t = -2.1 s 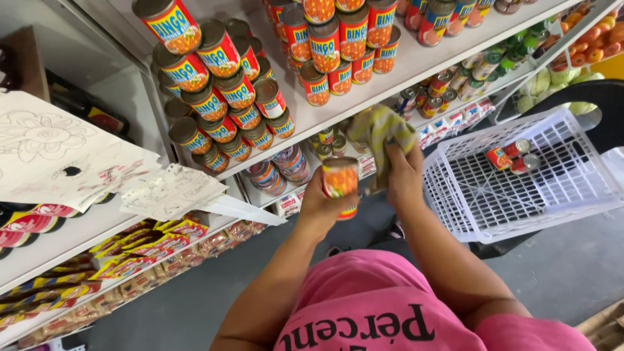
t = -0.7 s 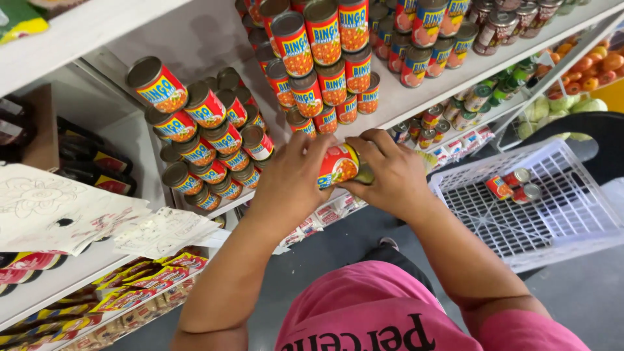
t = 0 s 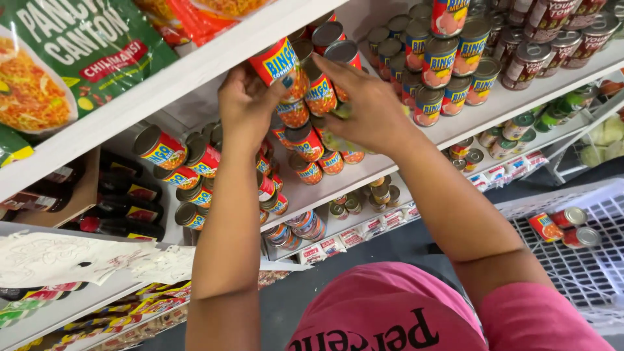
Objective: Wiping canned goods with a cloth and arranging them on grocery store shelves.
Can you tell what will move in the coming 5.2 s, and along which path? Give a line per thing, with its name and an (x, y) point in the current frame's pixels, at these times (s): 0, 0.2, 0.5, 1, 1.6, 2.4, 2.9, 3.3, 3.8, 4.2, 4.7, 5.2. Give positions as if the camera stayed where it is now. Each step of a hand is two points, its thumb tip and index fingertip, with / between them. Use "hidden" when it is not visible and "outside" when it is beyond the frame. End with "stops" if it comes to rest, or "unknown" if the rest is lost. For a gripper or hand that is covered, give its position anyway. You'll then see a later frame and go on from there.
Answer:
yellow-green striped cloth: (336, 127) (326, 128) (318, 127) (340, 119) (481, 260) (527, 233) (488, 220) (401, 198) (336, 235) (333, 233) (333, 246) (348, 237)
red Bingo corned beef can: (545, 227) (545, 227) (545, 227) (545, 227) (545, 227) (510, 227) (466, 226) (375, 215) (325, 255) (335, 251) (327, 231) (331, 234)
left hand: (285, 85)/(264, 56) (274, 70)/(261, 51) (267, 65)/(252, 47) (257, 69)/(228, 62) (460, 271)/(477, 251) (455, 262)/(465, 250) (474, 248)/(471, 200) (403, 234)/(389, 204) (335, 273)/(334, 245) (351, 269)/(338, 242) (333, 221)/(339, 207) (315, 216)/(330, 205)
right hand: (329, 121)/(316, 56) (310, 109)/(300, 39) (303, 106)/(294, 42) (323, 107)/(324, 77) (497, 260)/(496, 263) (500, 232)/(522, 228) (457, 230)/(479, 209) (407, 233)/(394, 201) (356, 260)/(336, 241) (349, 256)/(332, 232) (316, 287)/(330, 230) (342, 246)/(337, 210)

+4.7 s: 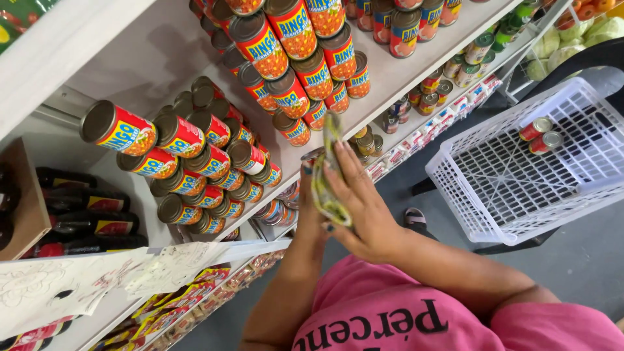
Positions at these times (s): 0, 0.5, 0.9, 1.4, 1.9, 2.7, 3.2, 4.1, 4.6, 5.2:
yellow-green striped cloth: (330, 180) (341, 174) (337, 177) (312, 184) (329, 188) (306, 204) (324, 177) (330, 168) (344, 156) (375, 114)
red Bingo corned beef can: (316, 180) (321, 182) (316, 182) (304, 180) (311, 175) (298, 181) (306, 170) (309, 160) (315, 142) (322, 134)
left hand: (320, 166)/(323, 153) (300, 165)/(314, 152) (300, 164)/(313, 153) (294, 155)/(315, 149) (294, 168)/(310, 165) (294, 165)/(309, 161) (293, 168)/(308, 164) (293, 151)/(318, 144) (294, 136)/(318, 130) (292, 124)/(314, 120)
right hand: (322, 227)/(323, 165) (337, 184)/(323, 151) (341, 191)/(337, 143) (325, 225)/(302, 177) (335, 198)/(327, 145) (322, 252)/(294, 203) (329, 195)/(317, 145) (343, 187)/(328, 142) (364, 180)/(343, 135) (400, 124)/(387, 98)

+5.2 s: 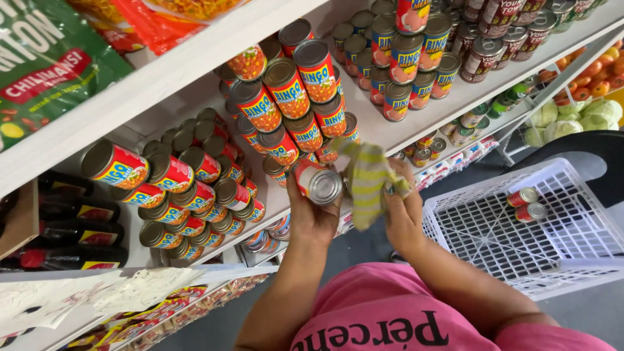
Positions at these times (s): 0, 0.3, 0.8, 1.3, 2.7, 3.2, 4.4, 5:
yellow-green striped cloth: (369, 177) (346, 196) (334, 172) (348, 172) (293, 77) (293, 75) (390, 131) (556, 230)
red Bingo corned beef can: (318, 181) (316, 179) (310, 175) (297, 153) hidden hidden (285, 16) hidden
left hand: (289, 168)/(312, 167) (299, 174)/(337, 173) (294, 173)/(321, 167) (321, 171)/(274, 126) (204, 107)/(180, 91) (186, 128)/(162, 113) (382, 157)/(379, 131) (428, 268)/(440, 249)
right hand: (392, 191)/(381, 164) (374, 233)/(350, 201) (364, 204)/(338, 179) (334, 195)/(319, 134) (261, 38)/(254, 14) (258, 29)/outside (394, 132)/(415, 90) (538, 241)/(575, 232)

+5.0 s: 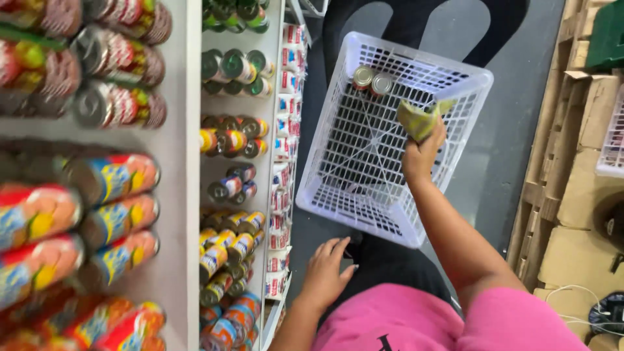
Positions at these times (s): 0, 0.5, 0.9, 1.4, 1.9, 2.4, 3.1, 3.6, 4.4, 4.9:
yellow-green striped cloth: (419, 119) (368, 82) (366, 136) outside outside outside outside outside outside outside
red Bingo can with silver end: (380, 87) (371, 88) (354, 152) outside outside outside outside outside outside outside
left hand: (351, 269)/(346, 239) (343, 258)/(335, 234) (336, 256)/(319, 227) outside outside outside outside outside outside outside
right hand: (414, 140)/(434, 109) (365, 98)/(375, 76) (359, 153)/(371, 129) outside outside outside outside outside outside outside

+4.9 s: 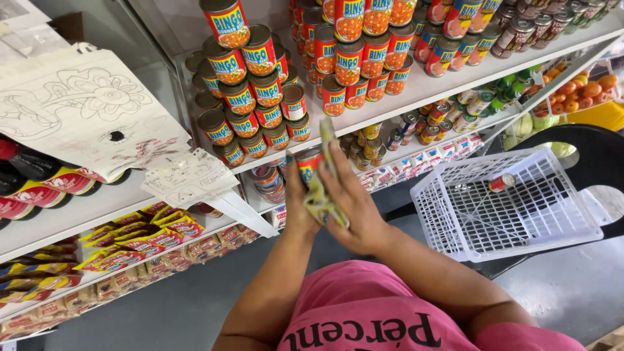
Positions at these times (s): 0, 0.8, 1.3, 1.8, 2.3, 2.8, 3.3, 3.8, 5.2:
yellow-green striped cloth: (325, 190) (321, 189) (346, 166) (377, 133) (397, 123) (415, 104) outside outside (386, 5)
red Bingo can with silver end: (312, 171) hidden hidden (339, 152) (344, 101) (345, 98) (315, 5) outside outside
left hand: (289, 163)/(314, 162) (295, 164)/(314, 157) (318, 158)/(325, 154) (338, 128)/(347, 129) (356, 62)/(381, 56) (356, 51)/(392, 59) outside outside outside
right hand: (326, 211)/(317, 165) (326, 219)/(312, 176) (353, 190)/(345, 145) (386, 147)/(380, 108) (408, 154)/(390, 118) (433, 121)/(416, 110) (388, 14)/outside outside (389, 3)/outside

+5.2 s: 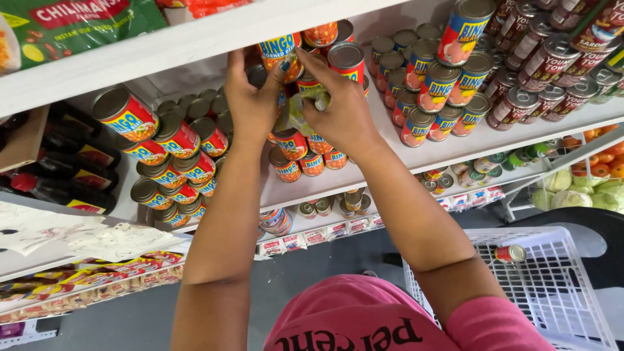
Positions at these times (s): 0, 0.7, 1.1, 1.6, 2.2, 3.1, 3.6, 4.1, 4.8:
yellow-green striped cloth: (304, 112) (304, 117) (368, 126) (490, 272) (514, 240) (479, 267) (357, 249) (288, 284) (292, 256)
red Bingo can with gold end: (510, 254) (510, 254) (510, 254) (510, 254) (493, 241) (457, 264) (330, 259) (295, 286) (295, 261)
left hand: (286, 66)/(259, 38) (286, 67)/(261, 37) (320, 123)/(295, 89) (416, 264)/(433, 239) (403, 277)/(414, 264) (414, 271)/(428, 245) (343, 277)/(331, 241) (303, 310)/(301, 275) (284, 256)/(291, 229)
right hand: (312, 107)/(299, 52) (316, 113)/(307, 60) (384, 115)/(402, 83) (502, 271)/(515, 266) (489, 238)/(508, 236) (465, 278)/(485, 268) (381, 262)/(362, 241) (313, 301)/(283, 276) (295, 283)/(300, 244)

